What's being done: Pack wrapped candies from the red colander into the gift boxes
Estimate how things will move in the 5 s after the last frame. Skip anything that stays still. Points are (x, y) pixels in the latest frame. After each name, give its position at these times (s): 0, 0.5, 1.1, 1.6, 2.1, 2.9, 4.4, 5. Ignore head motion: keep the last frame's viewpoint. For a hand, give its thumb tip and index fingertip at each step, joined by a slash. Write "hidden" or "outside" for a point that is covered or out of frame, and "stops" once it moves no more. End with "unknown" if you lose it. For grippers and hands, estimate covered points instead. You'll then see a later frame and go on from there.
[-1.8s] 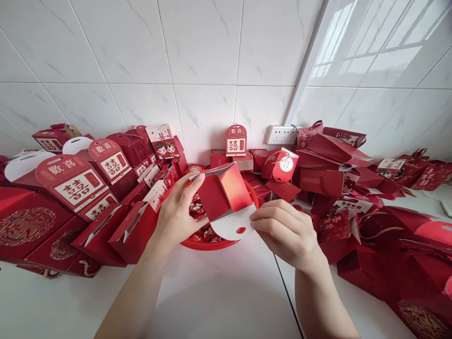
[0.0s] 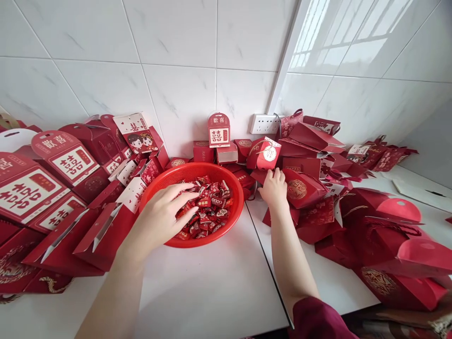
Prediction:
red gift box with round white label: (263, 154) (262, 166) (265, 162) (265, 162) (265, 162) (265, 162) hidden hidden
plain red gift box with white interior: (259, 177) hidden hidden (267, 190) (262, 194) (259, 174) (214, 202) (215, 199)
left hand: (194, 206)/(198, 196) (195, 209)/(198, 199) (205, 242)/(210, 219) (206, 241)/(209, 220) (207, 240)/(210, 219) (207, 238)/(210, 217) (201, 215)/(192, 173) (183, 202)/(199, 203)
right hand: (261, 185)/(268, 171) (264, 182)/(268, 171) (248, 187)/(250, 183) (261, 171)/(261, 170) (254, 192)/(249, 180) (266, 187)/(250, 154) (238, 204)/(245, 172) (243, 201)/(240, 213)

